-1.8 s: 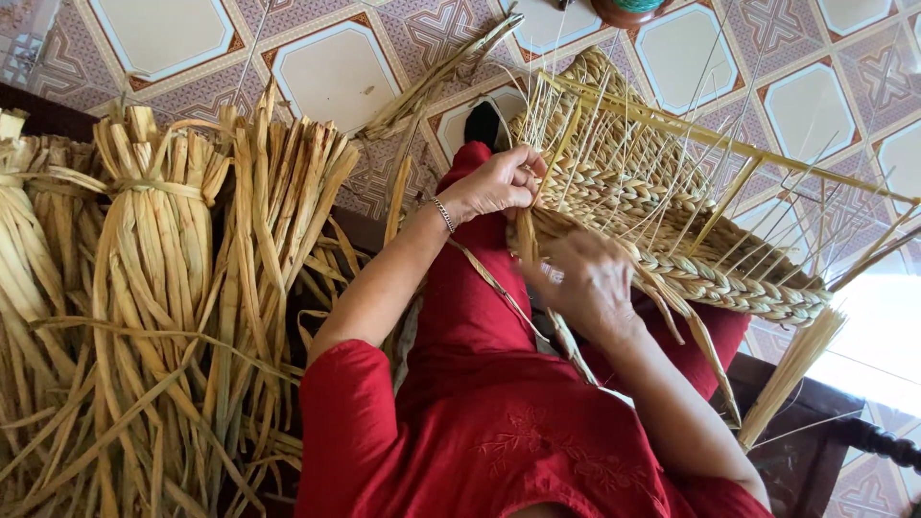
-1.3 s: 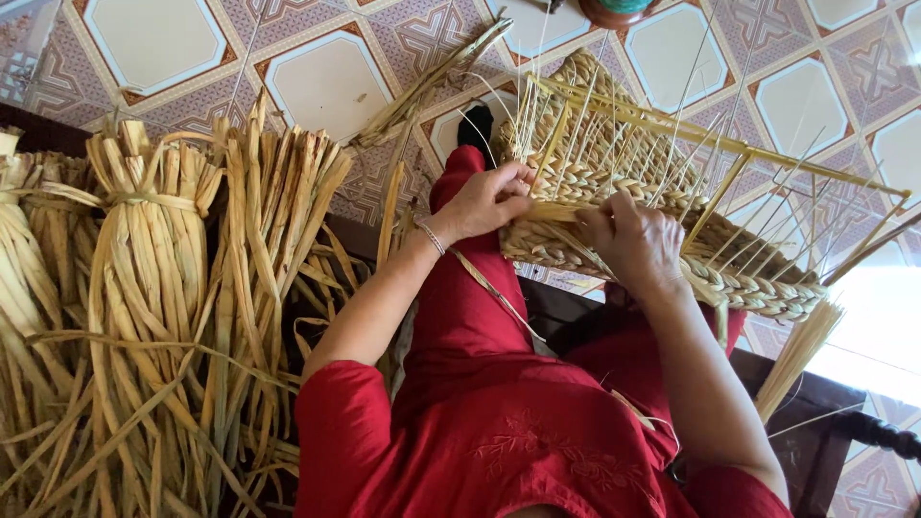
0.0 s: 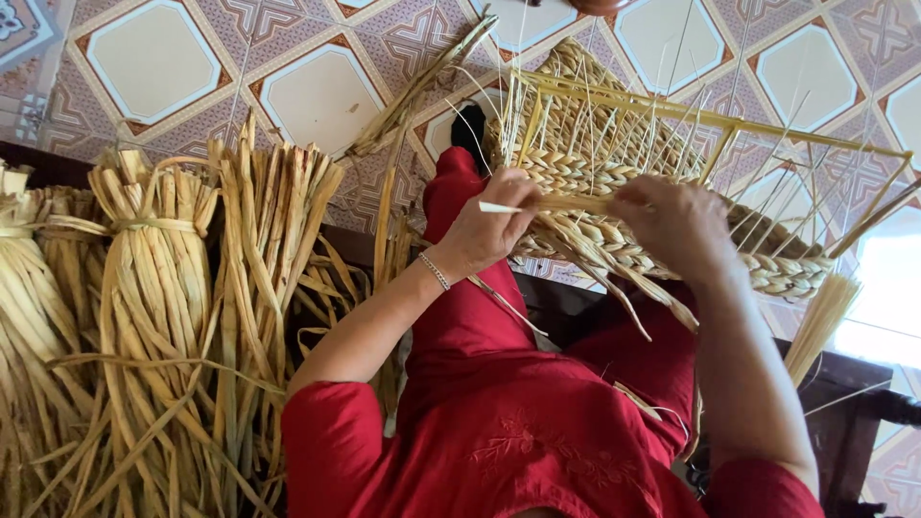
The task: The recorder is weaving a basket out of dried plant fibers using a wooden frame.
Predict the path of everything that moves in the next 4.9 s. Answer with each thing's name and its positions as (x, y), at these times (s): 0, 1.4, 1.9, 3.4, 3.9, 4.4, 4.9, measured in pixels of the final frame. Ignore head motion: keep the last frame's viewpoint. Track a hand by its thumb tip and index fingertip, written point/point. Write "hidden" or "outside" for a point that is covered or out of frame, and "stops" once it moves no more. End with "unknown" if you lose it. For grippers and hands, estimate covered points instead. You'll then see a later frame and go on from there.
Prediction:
woven basket on a yellow frame: (655, 194) (662, 196) (669, 196) (675, 192) stops
dried fiber weaving strands: (583, 209) (580, 232) (573, 213) (601, 209) (601, 217) (576, 218) (590, 237)
left hand: (536, 210)/(536, 191) (542, 191)/(540, 167) (547, 239)/(539, 176) (540, 225)/(563, 199) (555, 205)/(556, 196) (530, 211)/(527, 222) (548, 193)/(560, 168)
right hand: (607, 210)/(619, 210) (573, 277)/(567, 268) (604, 206)/(613, 209) (626, 207)/(644, 211) (623, 217)/(634, 223) (569, 213)/(598, 212) (588, 261)/(606, 235)

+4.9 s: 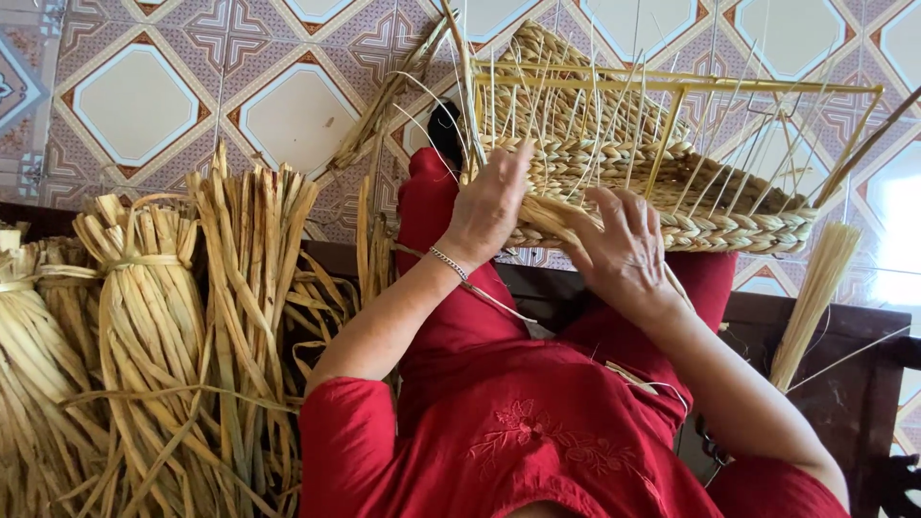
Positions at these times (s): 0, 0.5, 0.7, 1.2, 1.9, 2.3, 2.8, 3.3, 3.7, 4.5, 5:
dried fiber weaving strands: (561, 216) (571, 203) (559, 202) (568, 205) (569, 225) (583, 224) (591, 209) (578, 213) (576, 228) (606, 221) (601, 214)
left hand: (519, 178)/(524, 151) (520, 214)/(548, 185) (539, 232)/(534, 216) (544, 198)/(543, 185) (537, 180)/(549, 137) (551, 198)/(554, 196) (563, 218)/(550, 211) (541, 218)/(545, 201) (549, 187)/(542, 183) (553, 222)/(577, 200) (569, 203)/(568, 193)
right hand: (559, 241)/(569, 212) (592, 194)/(602, 196) (592, 179)/(594, 183) (575, 206)/(594, 207) (561, 244)/(586, 215) (604, 233)/(610, 227) (615, 203)/(626, 204) (562, 197)/(600, 191) (582, 224)/(605, 228) (632, 214)/(639, 206) (616, 208)/(628, 210)

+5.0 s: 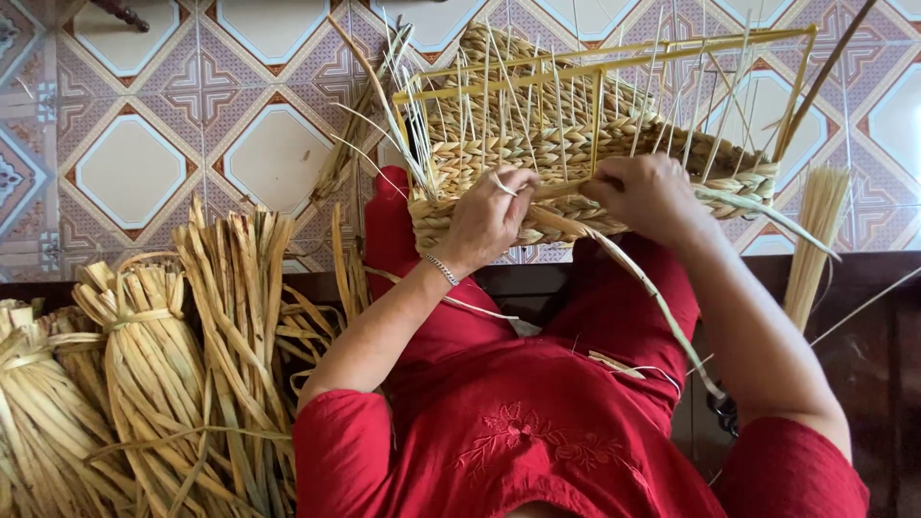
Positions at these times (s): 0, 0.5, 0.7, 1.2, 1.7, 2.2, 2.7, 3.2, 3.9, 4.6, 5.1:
dried fiber weaving strands: (568, 199) (551, 221) (555, 220) (563, 224) (571, 208) (567, 206) (574, 220) (580, 220) (593, 207) (585, 219) (606, 221)
left hand: (534, 193)/(532, 184) (521, 193)/(513, 195) (520, 176)/(513, 150) (538, 195)/(533, 195) (553, 235)/(540, 216) (540, 210)/(537, 195) (543, 183)/(542, 163) (541, 190)/(545, 181) (565, 204)/(563, 194) (551, 181)/(551, 158) (553, 190)/(569, 179)
right hand: (582, 190)/(596, 190) (554, 203)/(572, 190) (567, 214)/(576, 201) (578, 233)/(575, 217) (581, 191)/(598, 196) (566, 198)/(590, 182) (587, 211)/(604, 205) (592, 233)/(599, 223) (613, 188)/(624, 190) (598, 204)/(609, 192) (628, 228)/(631, 217)

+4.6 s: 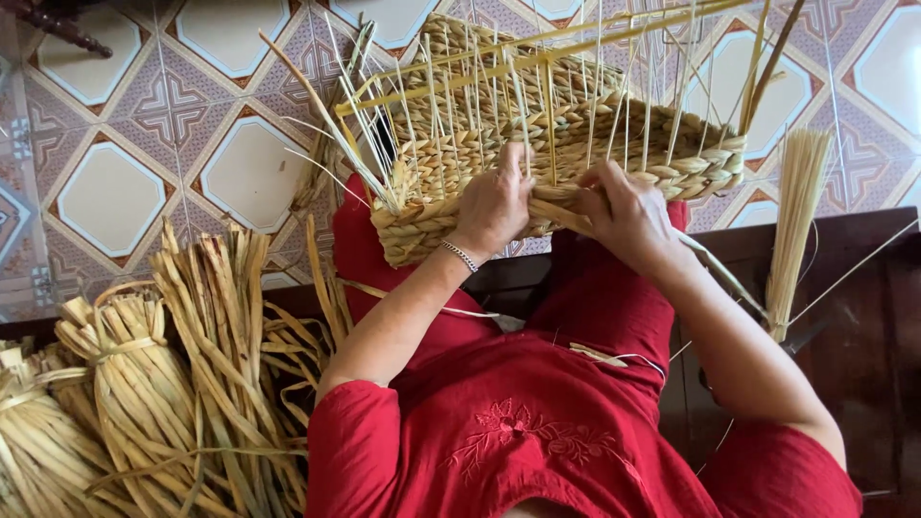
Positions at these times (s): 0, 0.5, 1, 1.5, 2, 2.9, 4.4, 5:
woven basket on a yellow frame: (547, 129) (547, 131) (545, 129) (547, 131) (553, 132) (538, 131) (532, 153) (535, 153)
dried fiber weaving strands: (568, 210) (590, 211) (555, 177) (553, 170) (597, 164) (598, 201) (590, 223) (585, 214)
left hand: (531, 175)/(527, 152) (534, 183)/(549, 171) (537, 173)/(528, 144) (546, 189)/(530, 205) (544, 183)/(548, 182) (373, 189)/(362, 188) (541, 186)/(547, 173) (541, 210)/(557, 197)
right hand: (578, 194)/(589, 181) (610, 217)/(612, 205) (565, 171)/(566, 157) (557, 155)/(549, 122) (598, 146)/(599, 136) (639, 178)/(631, 180) (582, 263)/(599, 241) (613, 219)/(613, 218)

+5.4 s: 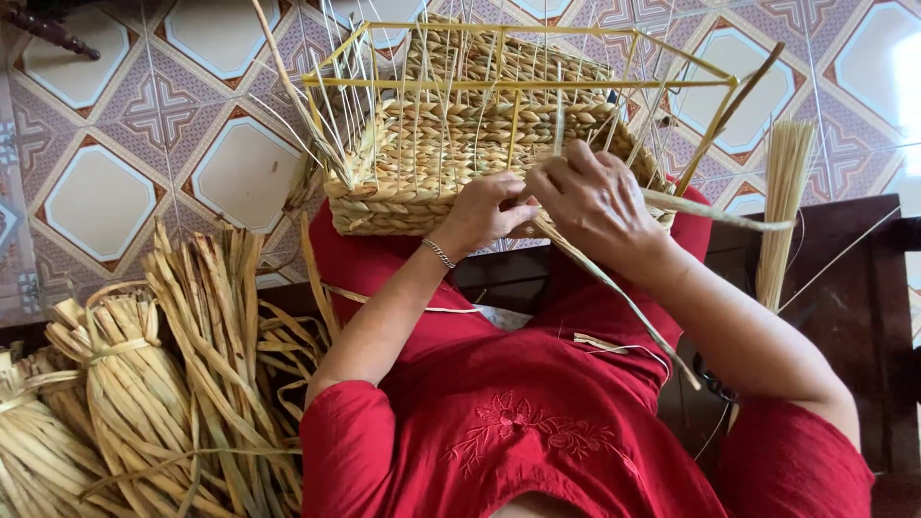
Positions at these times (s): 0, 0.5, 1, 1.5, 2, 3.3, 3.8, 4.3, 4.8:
woven basket on a yellow frame: (504, 141) (499, 140) (498, 140) (481, 139) (477, 159) (451, 170) (493, 156) (507, 152) (513, 148)
dried fiber weaving strands: (561, 216) (553, 232) (552, 205) (553, 226) (562, 210) (537, 229) (571, 231) (583, 225) (600, 249)
long dried fiber strand: (314, 273) (314, 273) (314, 273) (314, 273) (314, 273) (408, 253) (697, 233) (762, 231) (680, 232)
left hand: (535, 214)/(526, 203) (538, 220)/(528, 204) (528, 198)/(523, 181) (519, 175)/(512, 163) (405, 224)/(398, 207) (368, 292)/(361, 288) (512, 244)/(507, 231) (535, 195)/(529, 187) (522, 216)/(522, 220)
right hand: (545, 194)/(540, 179) (534, 195)/(538, 181) (554, 204)/(574, 187) (564, 203)/(590, 208) (609, 219)/(633, 221) (561, 233)/(568, 225) (882, 221)/(880, 219) (703, 190)/(701, 187) (547, 204)/(561, 202)

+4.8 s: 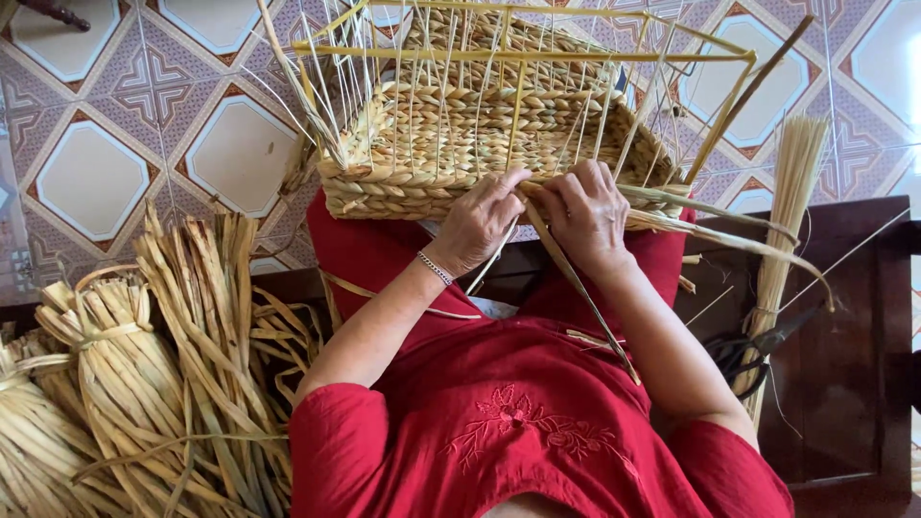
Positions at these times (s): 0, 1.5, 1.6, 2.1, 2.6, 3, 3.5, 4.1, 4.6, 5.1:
dried fiber weaving strands: (590, 237) (600, 216) (591, 214) (592, 220) (595, 214) (613, 251) (612, 248) (602, 215) (604, 209) (612, 201)
long dried fiber strand: (669, 223) (618, 263) (612, 257) (615, 268) (627, 242) (619, 191) (623, 199) (623, 215) (631, 221) (618, 235)
left hand: (514, 202)/(514, 206) (557, 207)/(558, 180) (542, 209)/(549, 189) (554, 172)/(557, 137) (553, 186)/(563, 175) (575, 233)/(565, 203) (556, 200)/(562, 197) (562, 168)/(575, 151) (562, 213)/(593, 174) (586, 202)/(583, 179)
right hand: (539, 191)/(553, 190) (609, 191)/(619, 193) (579, 195)/(599, 186) (581, 208)/(607, 217) (598, 244)/(616, 237) (620, 179)/(630, 190) (586, 189)/(618, 186) (590, 245)/(615, 212) (642, 213)/(639, 212) (637, 197)/(636, 187)

